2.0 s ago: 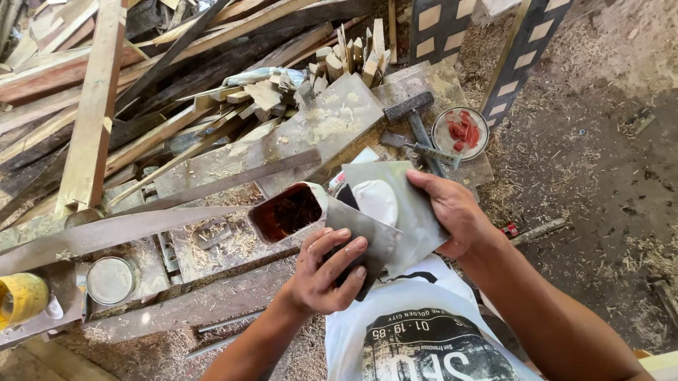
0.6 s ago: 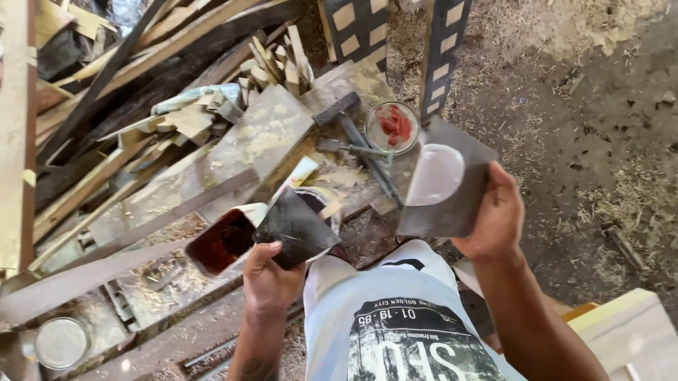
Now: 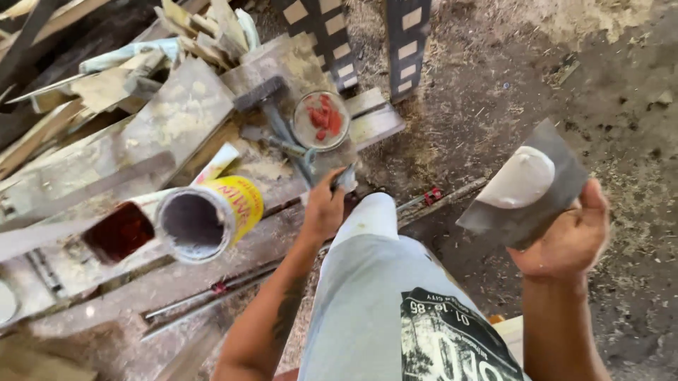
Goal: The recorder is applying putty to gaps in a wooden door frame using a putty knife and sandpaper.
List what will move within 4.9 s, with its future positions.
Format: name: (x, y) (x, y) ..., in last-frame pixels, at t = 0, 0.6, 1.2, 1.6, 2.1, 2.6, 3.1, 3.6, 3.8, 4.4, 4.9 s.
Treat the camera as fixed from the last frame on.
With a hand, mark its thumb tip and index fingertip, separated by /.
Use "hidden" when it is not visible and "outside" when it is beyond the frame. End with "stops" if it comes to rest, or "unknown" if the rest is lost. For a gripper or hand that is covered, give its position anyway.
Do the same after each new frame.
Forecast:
large metal scraper plate with putty: (524, 190) (575, 92) (518, 16) outside outside outside outside stops
dark metal putty scraper blade: (344, 180) (386, 123) (378, 146) (368, 136) (353, 138) (343, 134) (350, 133) (351, 133) (350, 133) (343, 129) (341, 123)
left hand: (337, 190)/(337, 173) (385, 121)/(382, 114) (382, 152)/(370, 146) (374, 142)/(357, 129) (364, 140)/(351, 124) (354, 139)/(344, 125) (356, 139)/(346, 127) (355, 145)/(346, 132) (355, 146)/(346, 133) (355, 131)/(342, 118) (350, 129)/(339, 118)
right hand: (597, 185)/(556, 165) (651, 63)/(596, 50) outside outside outside outside outside outside outside outside outside

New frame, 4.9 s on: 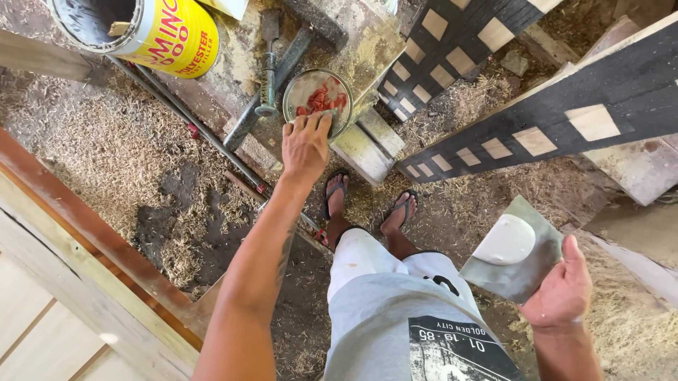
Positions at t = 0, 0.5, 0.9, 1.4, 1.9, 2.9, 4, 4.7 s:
large metal scraper plate with putty: (513, 251) (512, 247) (487, 233) (393, 217) (361, 223) (386, 274) (395, 323) (395, 312)
dark metal putty scraper blade: (322, 120) (311, 131) (309, 168) (349, 257) (346, 250) (379, 367) outside (339, 333)
left hand: (319, 132)/(327, 115) (304, 137)/(309, 122) (294, 165)/(300, 150) (341, 290)/(342, 242) (360, 289)/(343, 253) outside/(370, 359) outside (334, 339)/(317, 314)
right hand: (574, 238)/(532, 222) (575, 234)/(534, 222) (548, 213)/(501, 199) (413, 217)/(402, 186) (395, 200)/(356, 205) (403, 228)/(366, 243) (380, 258)/(348, 295) (354, 272)/(354, 290)

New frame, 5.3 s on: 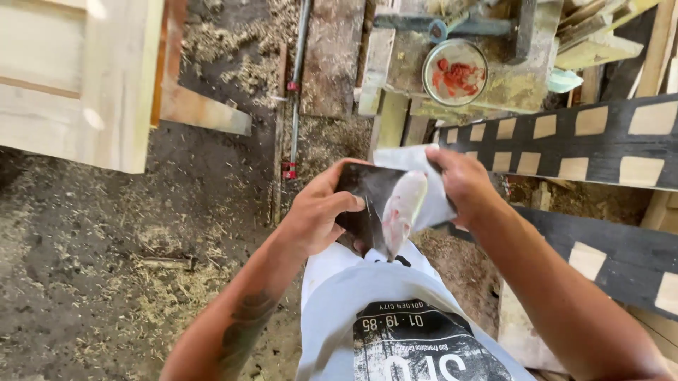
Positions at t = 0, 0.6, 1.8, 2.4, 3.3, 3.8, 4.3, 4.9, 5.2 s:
large metal scraper plate with putty: (417, 188) (416, 188) (231, 266) outside outside outside outside outside outside
dark metal putty scraper blade: (371, 205) (399, 226) (143, 353) outside outside outside outside outside outside
left hand: (359, 204)/(372, 173) (391, 264)/(396, 269) (157, 372)/(134, 359) outside outside outside outside outside outside
right hand: (429, 146)/(410, 158) (436, 155)/(398, 171) (239, 225)/(216, 219) outside outside outside outside outside outside

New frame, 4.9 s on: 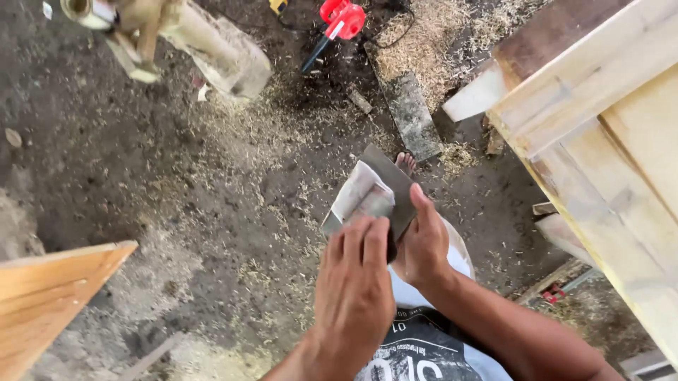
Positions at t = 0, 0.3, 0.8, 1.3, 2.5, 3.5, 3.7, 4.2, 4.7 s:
large metal scraper plate with putty: (371, 197) (376, 112) outside outside outside outside outside outside outside
dark metal putty scraper blade: (375, 216) (384, 102) outside outside outside outside outside outside outside
left hand: (371, 254)/(373, 216) (375, 152)/(386, 92) outside outside outside outside outside outside outside
right hand: (418, 188)/(379, 179) (425, 95)/(393, 84) outside outside outside outside outside outside outside

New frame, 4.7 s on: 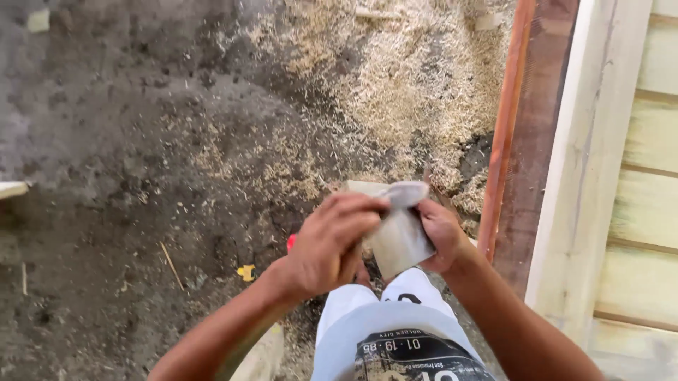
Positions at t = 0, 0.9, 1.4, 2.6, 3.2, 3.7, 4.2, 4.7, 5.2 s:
large metal scraper plate with putty: (396, 233) (417, 209) (395, 194) (395, 9) outside outside outside outside outside
dark metal putty scraper blade: (390, 199) (345, 236) (289, 213) outside outside outside outside outside outside
left hand: (363, 235)/(375, 222) (350, 271)/(351, 259) (274, 238)/(270, 220) outside outside outside outside outside outside
right hand: (411, 196)/(387, 200) (448, 170)/(413, 176) (434, 172)/(407, 169) outside/(414, 4) outside outside outside outside outside

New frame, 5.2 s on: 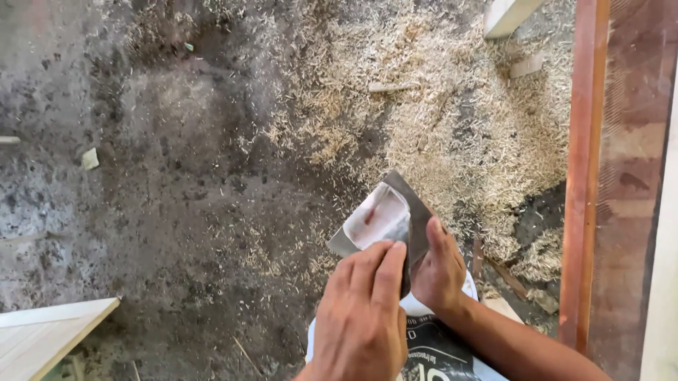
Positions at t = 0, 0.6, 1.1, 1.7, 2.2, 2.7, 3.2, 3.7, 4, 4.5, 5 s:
large metal scraper plate with putty: (383, 220) (396, 223) (395, 223) (399, 231) (418, 228) (398, 208) (398, 208) (404, 214) (394, 208) (386, 156) (380, 194)
dark metal putty scraper blade: (396, 241) (373, 224) (391, 218) (385, 236) (400, 261) (374, 254) (302, 203) (307, 172) (332, 179) (361, 200) (333, 158)
left hand: (392, 296)/(395, 241) (370, 278)/(370, 222) (388, 271)/(389, 220) (386, 283)/(382, 232) (358, 291)/(391, 260) (376, 294)/(388, 304) (291, 233)/(298, 219) (280, 172)/(298, 140) (312, 180)/(329, 149) (339, 199)/(361, 172) (311, 192)/(309, 168)
right hand: (437, 220)/(405, 206) (443, 218)/(405, 204) (441, 218)/(408, 211) (445, 225)/(408, 215) (467, 185)/(420, 186) (444, 168)/(388, 180) (452, 145)/(394, 154) (430, 154)/(414, 175) (401, 151)/(385, 169) (403, 124)/(391, 145) (403, 142)/(378, 147)

